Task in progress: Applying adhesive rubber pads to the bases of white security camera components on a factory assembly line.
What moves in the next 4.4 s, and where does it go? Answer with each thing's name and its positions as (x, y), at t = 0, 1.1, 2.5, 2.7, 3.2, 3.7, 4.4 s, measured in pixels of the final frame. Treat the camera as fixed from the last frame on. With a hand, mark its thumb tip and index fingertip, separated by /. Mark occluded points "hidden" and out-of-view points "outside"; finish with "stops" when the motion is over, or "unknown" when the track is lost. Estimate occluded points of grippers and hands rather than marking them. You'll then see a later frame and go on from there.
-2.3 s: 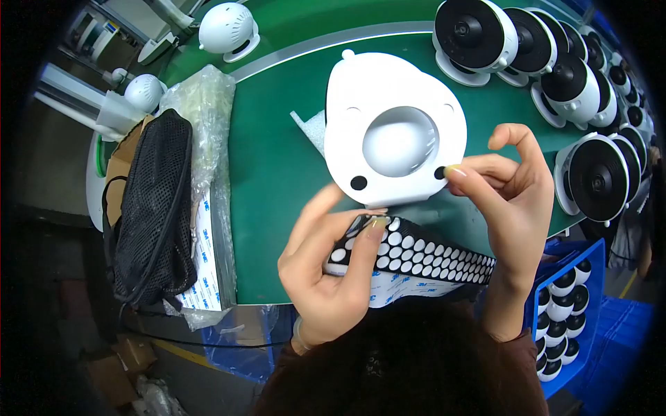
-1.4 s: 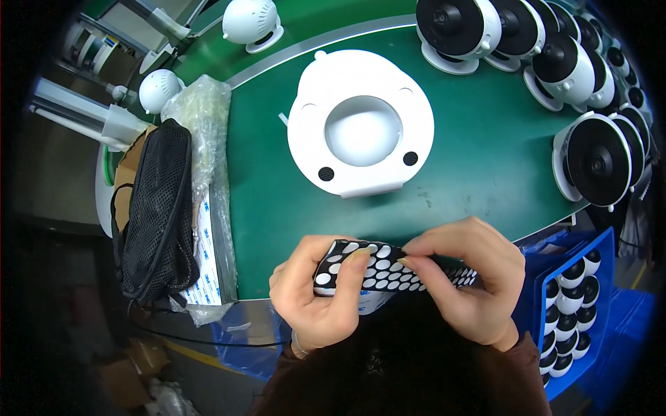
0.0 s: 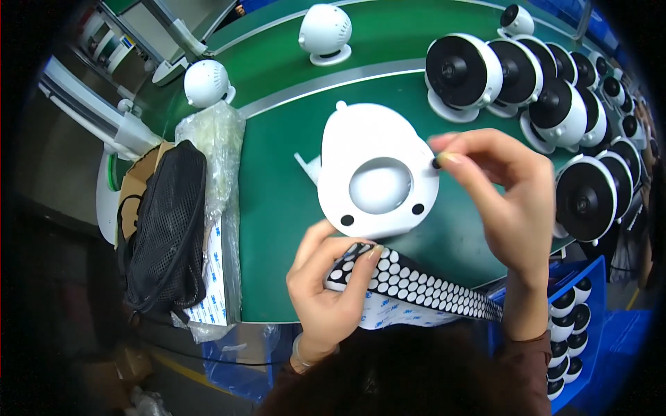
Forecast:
white security camera: (377, 170) (386, 169) (385, 169) (384, 166) (391, 164) (394, 165) (403, 167)
sheet of adhesive rubber pads: (408, 286) (415, 283) (389, 286) (405, 280) (406, 275) (406, 278) (394, 276)
round black rubber pad: (436, 163) (427, 159) (424, 154) (424, 154) (424, 154) (424, 154) hidden
round black rubber pad: hidden hidden hidden (377, 165) (364, 169) (367, 169) hidden
left hand: (373, 252)/(365, 242) (380, 252)/(373, 239) (346, 254)/(341, 249) (377, 240)/(372, 232) (387, 239)/(380, 231) (388, 240)/(380, 232) (373, 242)/(368, 232)
right hand: (447, 158)/(445, 156) (437, 150)/(447, 129) (430, 279)/(432, 278) (403, 158)/(407, 150) (383, 158)/(388, 153) (388, 162)/(391, 154) (347, 134)/(366, 137)

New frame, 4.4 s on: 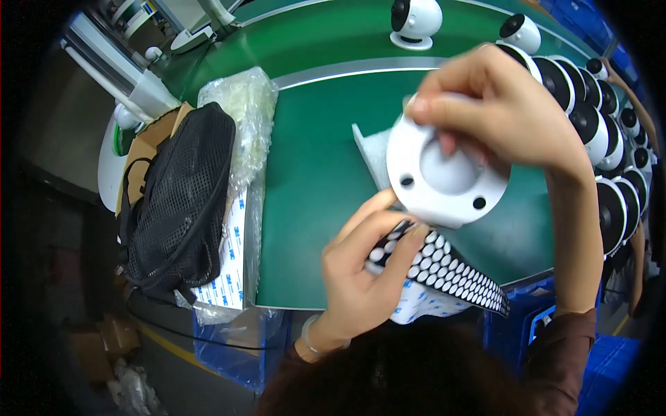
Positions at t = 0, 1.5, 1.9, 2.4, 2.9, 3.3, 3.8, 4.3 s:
white security camera: (447, 161) (390, 18) stops
white security camera: (416, 22) (473, 34) (468, 75) (455, 177) (456, 177) (460, 182) stops
sheet of adhesive rubber pads: (437, 270) (428, 310) (437, 306) (461, 293) (456, 298) (425, 308) (429, 294) (435, 298)
left hand: (420, 234)/(416, 223) (389, 290)/(394, 280) (392, 282)/(401, 273) (440, 257)/(440, 252) (434, 258)/(435, 250) (400, 287)/(397, 275) (411, 279)/(404, 271) (425, 285)/(420, 281)
right hand: (413, 118)/(425, 125) (461, 36)/outside (493, 102)/(463, 43) (399, 117)/(419, 128) (446, 136)/(431, 116) (460, 287)/(457, 268) (447, 287)/(455, 279) (460, 286)/(468, 282)

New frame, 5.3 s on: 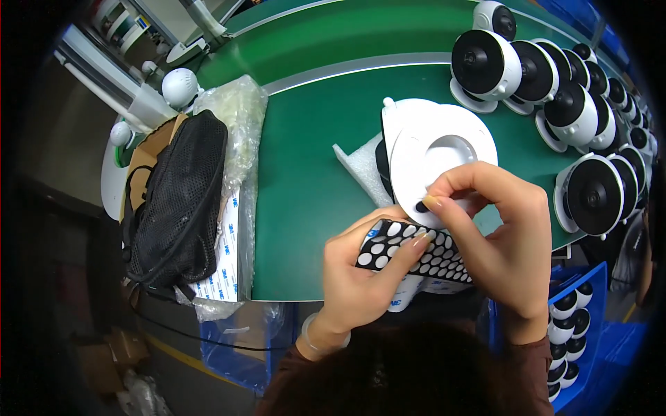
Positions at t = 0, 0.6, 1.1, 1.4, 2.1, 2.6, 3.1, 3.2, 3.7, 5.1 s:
white security camera: (437, 156) (427, 157) (427, 170) (427, 170) (427, 170) (426, 170) (427, 172) (426, 172) (427, 170) (419, 169)
sheet of adhesive rubber pads: (427, 256) (417, 253) (392, 273) (411, 286) (420, 306) (430, 289) (431, 286) (432, 286) (425, 292) (413, 299)
round black rubber pad: (421, 207) (409, 206) (396, 212) stops
round black rubber pad: hidden hidden hidden hidden (422, 294) (499, 207) (470, 206) stops
left hand: (420, 240)/(415, 227) (417, 241)/(410, 230) (362, 257)/(354, 230) (391, 278)/(406, 252) (402, 286)/(403, 284) (394, 262)/(393, 265) (409, 259)/(409, 259) (408, 258)/(408, 258) (388, 267)/(389, 269) (397, 278)/(396, 279)
right hand: (437, 199)/(440, 191) (431, 196)/(439, 198) (428, 275)/(428, 263) (433, 279)/(435, 273) (437, 295)/(444, 289) (498, 216)/(501, 213) (480, 204)/(485, 201) (478, 203)/(483, 200) (501, 197)/(503, 174) (434, 290)/(439, 287)

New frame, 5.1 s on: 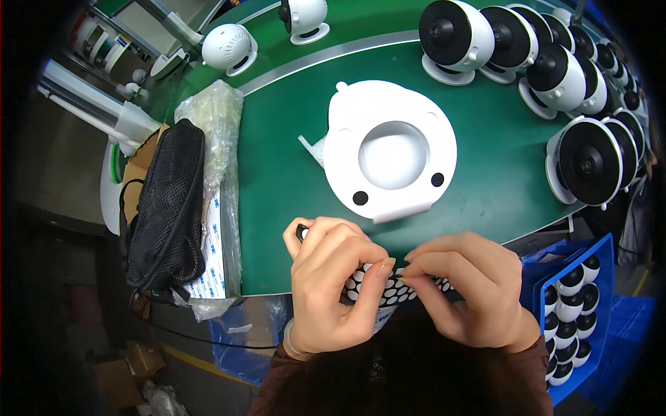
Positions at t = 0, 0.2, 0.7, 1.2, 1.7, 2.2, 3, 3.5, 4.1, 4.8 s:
sheet of adhesive rubber pads: (393, 287) (402, 275) (403, 268) (404, 270) (405, 271) (379, 299) (392, 298) (393, 275) (399, 271) (399, 270)
round black rubber pad: (400, 274) (412, 236) (439, 126) (440, 129) (442, 127) (433, 126) stops
round black rubber pad: hidden hidden hidden hidden hidden hidden (395, 281) (424, 231) (365, 139) (360, 146)
left hand: (376, 265)/(375, 266) (365, 255)/(364, 254) (379, 244)/(378, 244) (381, 244)/(380, 243) (383, 241)/(380, 242) (352, 282)/(350, 287) (378, 273)/(372, 280) (367, 243)/(368, 244) (385, 233)/(383, 235) (386, 236)/(386, 236)
right hand: (416, 277)/(419, 273) (464, 227)/(468, 222) (448, 119)/(452, 122) (447, 123)/(453, 121) (445, 123)/(454, 113) (422, 280)/(418, 266) (412, 282)/(412, 278) (432, 223)/(438, 212) (383, 124)/(390, 118) (387, 131)/(397, 121)

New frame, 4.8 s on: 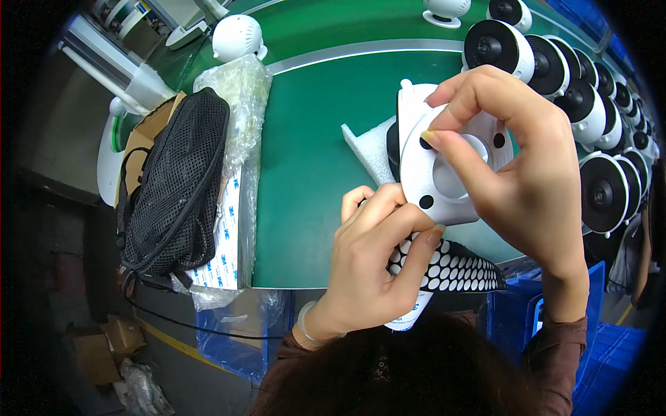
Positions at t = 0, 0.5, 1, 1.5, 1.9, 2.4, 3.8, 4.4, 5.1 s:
white security camera: (447, 152) (468, 63) (353, 1) (390, 7) outside outside outside outside hidden
white security camera: (238, 40) (238, 40) (238, 40) (238, 40) outside outside (464, 155) (464, 155) (475, 151)
sheet of adhesive rubber pads: (439, 270) (413, 273) (409, 285) (407, 283) (392, 280) (409, 280) (436, 296) (437, 286) (456, 265)
round black rubber pad: (426, 141) outside hidden hidden hidden hidden hidden hidden hidden
round black rubber pad: hidden hidden hidden hidden hidden hidden (443, 284) (445, 271) (451, 195)
left hand: (428, 236)/(430, 235) (384, 243)/(381, 246) (375, 260)/(373, 263) (377, 269)/(372, 271) (380, 263)/(375, 265) (364, 249)/(359, 255) (430, 280)/(426, 282) (429, 265)/(426, 271) (451, 241)/(449, 239)
right hand: (454, 132)/(464, 125) outside/(440, 18) (386, 21)/(385, 21) (409, 49)/(409, 46) (298, 44)/outside (370, 1)/(371, 18) (452, 287)/(458, 277) (459, 274)/(464, 268) (468, 194)/(471, 188)

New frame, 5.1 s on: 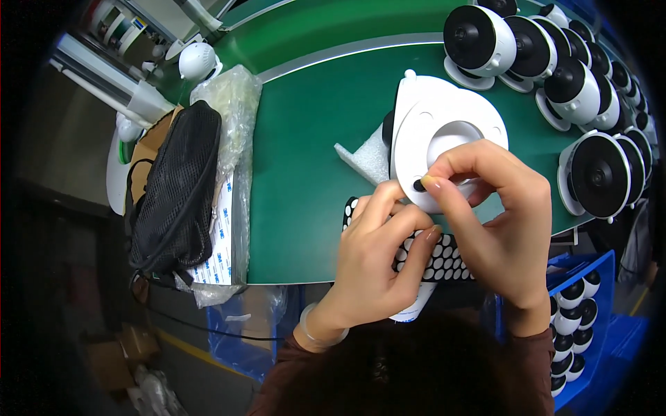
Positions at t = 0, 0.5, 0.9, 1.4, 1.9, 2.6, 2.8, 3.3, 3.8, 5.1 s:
white security camera: (447, 138) (443, 139) (444, 144) (444, 144) (444, 144) (444, 144) (440, 149) (442, 147) (443, 148) (436, 148)
sheet of adhesive rubber pads: (435, 258) (431, 261) (408, 292) (423, 289) (428, 281) (417, 266) (431, 264) (434, 260) (431, 259) (422, 288)
round black rubber pad: hidden hidden hidden (427, 274) (427, 264) (484, 218) (500, 203) (478, 194) (479, 194) (470, 190)
left hand: (429, 233)/(426, 230) (426, 238)/(424, 230) (387, 269)/(388, 273) (410, 268)/(409, 273) (410, 258)/(411, 265) (401, 248)/(403, 253) (404, 234)/(405, 237) (413, 235)/(414, 234) (417, 234)/(417, 234) (409, 272)/(412, 271)
right hand: (437, 182)/(440, 176) (433, 178)/(444, 183) (449, 276)/(435, 253) (441, 278)/(446, 269) (440, 270)/(449, 262) (454, 268)/(460, 264) (506, 208)/(507, 202) (489, 194)/(492, 189) (488, 192)/(490, 187) (438, 281)/(443, 267)

